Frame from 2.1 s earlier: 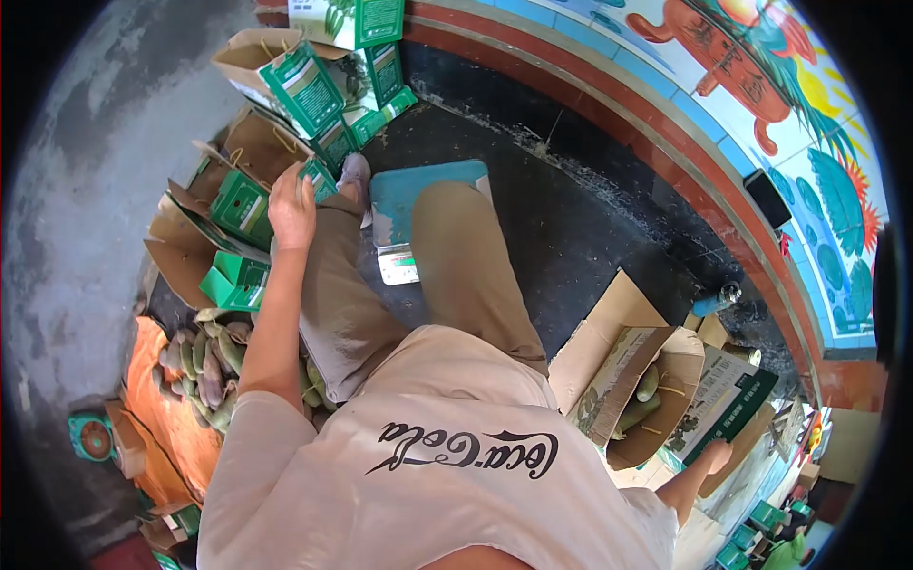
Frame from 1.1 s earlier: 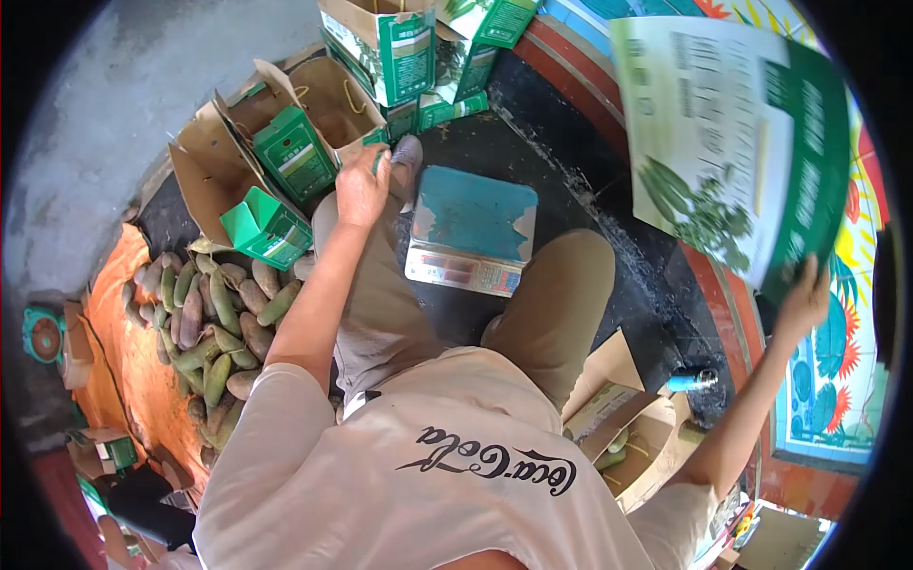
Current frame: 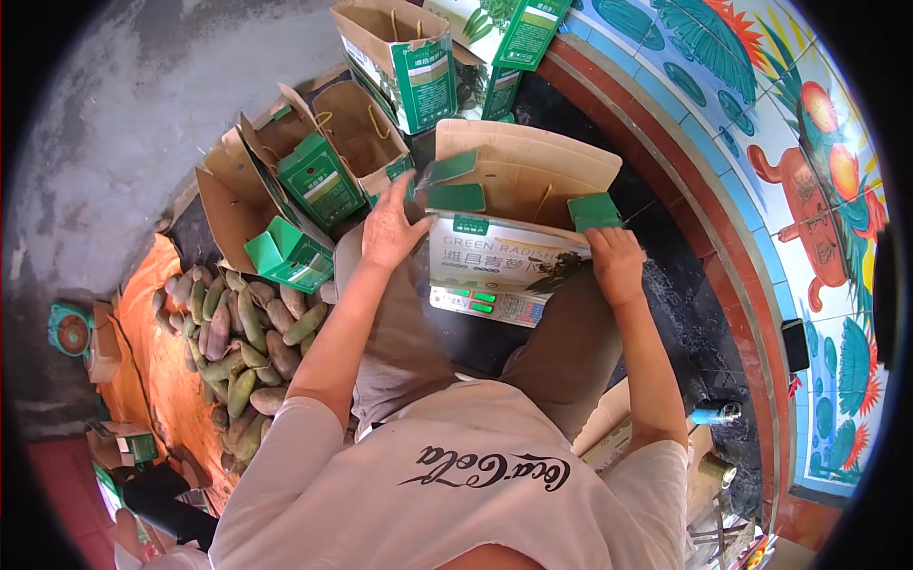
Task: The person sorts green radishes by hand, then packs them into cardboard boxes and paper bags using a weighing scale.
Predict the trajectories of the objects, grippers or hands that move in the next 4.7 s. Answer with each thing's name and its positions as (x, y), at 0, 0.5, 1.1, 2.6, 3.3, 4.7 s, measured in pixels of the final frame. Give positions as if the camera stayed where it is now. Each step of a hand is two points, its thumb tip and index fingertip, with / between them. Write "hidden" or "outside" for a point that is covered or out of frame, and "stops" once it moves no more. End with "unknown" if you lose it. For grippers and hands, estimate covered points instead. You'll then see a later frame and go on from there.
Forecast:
green and white cardboard radish box: (516, 211) (526, 209) (533, 197) stops
left hand: (431, 218)/(415, 179) (435, 228)/(452, 209) (435, 222)/(453, 204) (438, 238)/(431, 200) (433, 237)/(418, 194) (354, 361)/(334, 354)
right hand: (594, 244)/(591, 235) (629, 266)/(622, 254) (627, 263)/(621, 245) (683, 280)/(666, 292) (669, 280)/(674, 296) (653, 289)/(655, 287)

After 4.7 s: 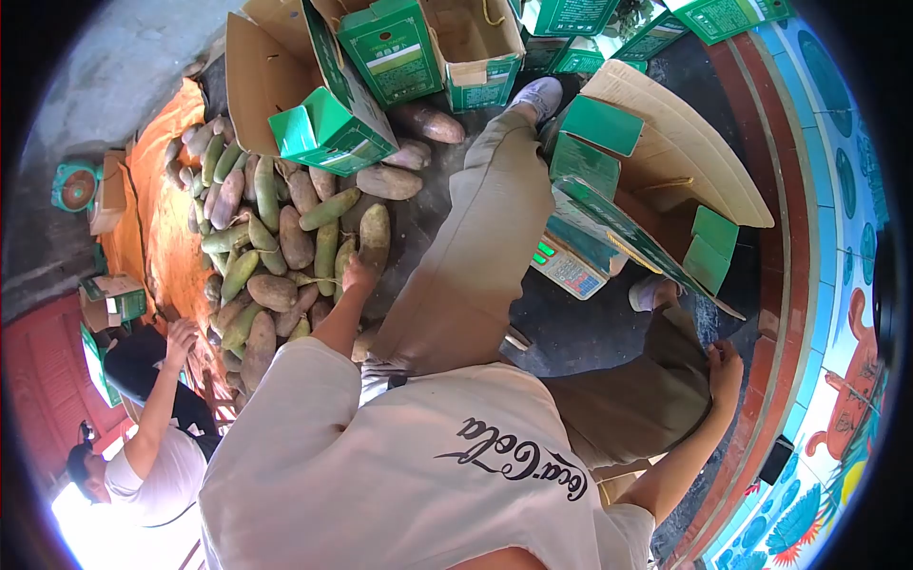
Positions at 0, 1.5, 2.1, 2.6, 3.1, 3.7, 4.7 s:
green radish with thin root: hidden (264, 244) (246, 245) (380, 77) (731, 283) hidden hidden
left hand: (375, 265)/(353, 250) (278, 261)/(283, 258) (153, 238)/(160, 226) unknown
right hand: (714, 349)/(716, 346) (754, 321)/(757, 318) (673, 280)/(687, 276) (668, 285)/(680, 287) (668, 282)/(679, 285) (667, 276)/(681, 280) (704, 310)/(734, 303)

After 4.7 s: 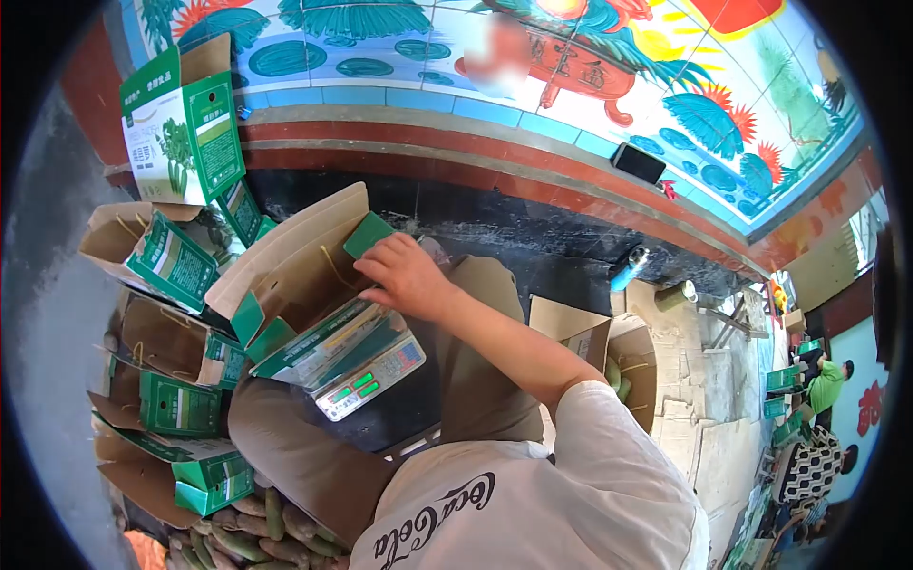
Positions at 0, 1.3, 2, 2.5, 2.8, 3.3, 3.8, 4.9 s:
stubby brown radish: hidden hidden hidden outside outside (320, 553) (206, 515) (318, 312)
left hand: (317, 531)/(305, 534) (338, 567)/(321, 568) (345, 568)/(330, 566) outside/(331, 566) (345, 569)/(323, 565) (320, 551)/(289, 553) (218, 528)/(186, 538) (315, 313)/(302, 298)
right hand: (367, 297)/(363, 269) (493, 205)/(489, 211) (477, 208)/(475, 211) (475, 210)/(472, 212) (472, 211)/(469, 213) (433, 230)/(436, 220) (386, 296)/(385, 284) (385, 293)/(386, 285)

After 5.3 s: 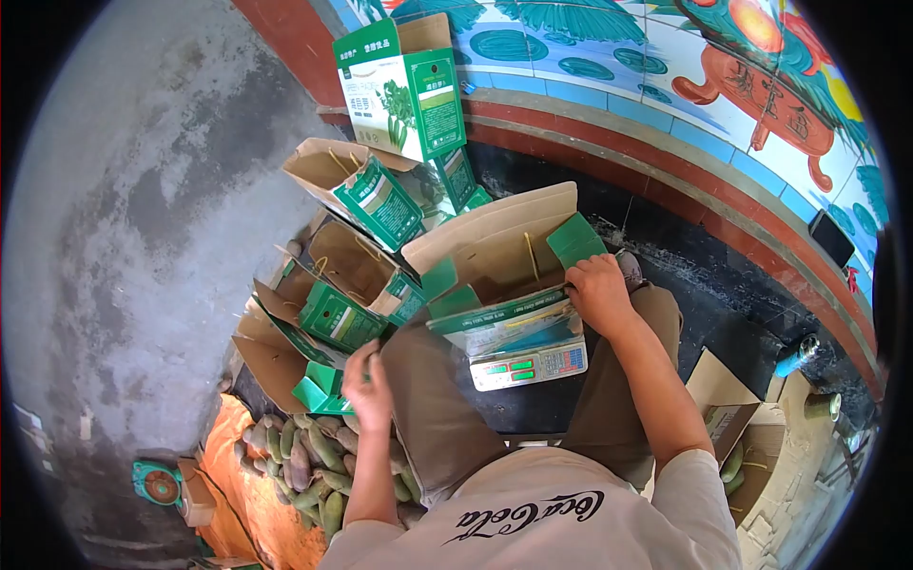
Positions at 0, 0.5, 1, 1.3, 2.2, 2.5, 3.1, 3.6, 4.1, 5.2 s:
long green radish: hidden hidden hidden hidden (363, 460) (338, 435) (392, 290) (517, 269) hidden hidden
left hand: (378, 359)/(375, 349) (403, 491)/(391, 489) (417, 523)/(400, 521) (415, 528)/(398, 526) (376, 467)/(345, 462) (338, 439)/(308, 441) (358, 306)/(336, 294) (477, 250)/(474, 246) (349, 376)/(343, 365) unknown

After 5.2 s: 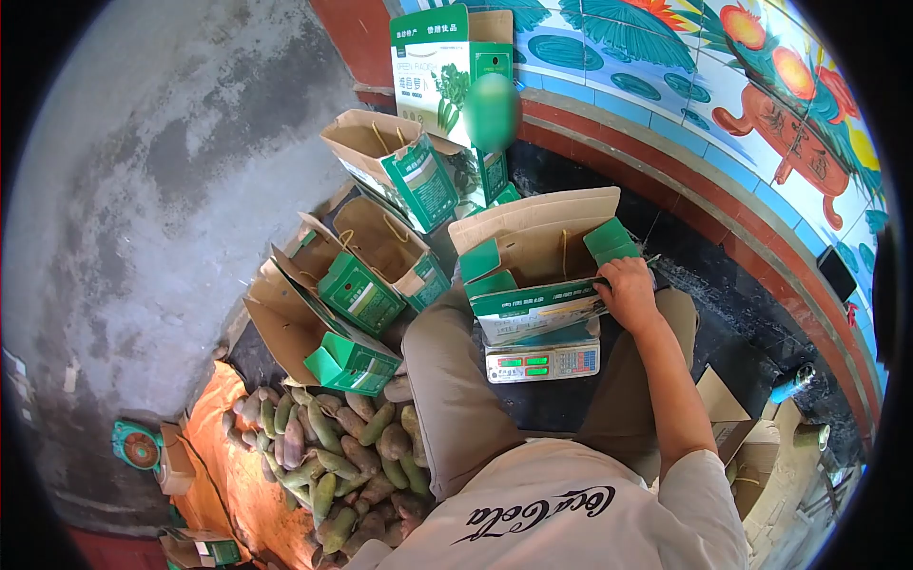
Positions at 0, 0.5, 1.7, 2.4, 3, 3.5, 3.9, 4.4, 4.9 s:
muddy brown radish: hidden hidden hidden (400, 504) (357, 423) (440, 276) (533, 254) (528, 280) (528, 280)

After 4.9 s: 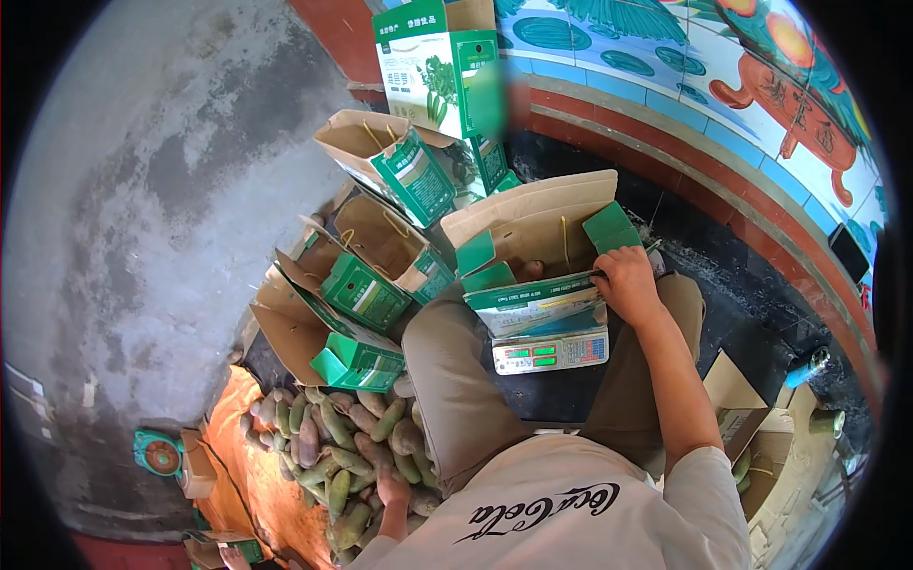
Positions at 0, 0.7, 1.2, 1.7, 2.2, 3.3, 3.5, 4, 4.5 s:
thick greenish-brown radish: hidden hidden hidden hidden hidden (397, 480) (387, 447) (402, 300) (552, 272)
left hand: (404, 476)/(390, 468) (433, 504)/(416, 497) (436, 505)/(424, 490) (435, 508)/(433, 493) (432, 503)/(433, 495) (401, 479)/(382, 482) (378, 452)/(363, 452) (381, 317)/(364, 300) (434, 306)/(409, 281)

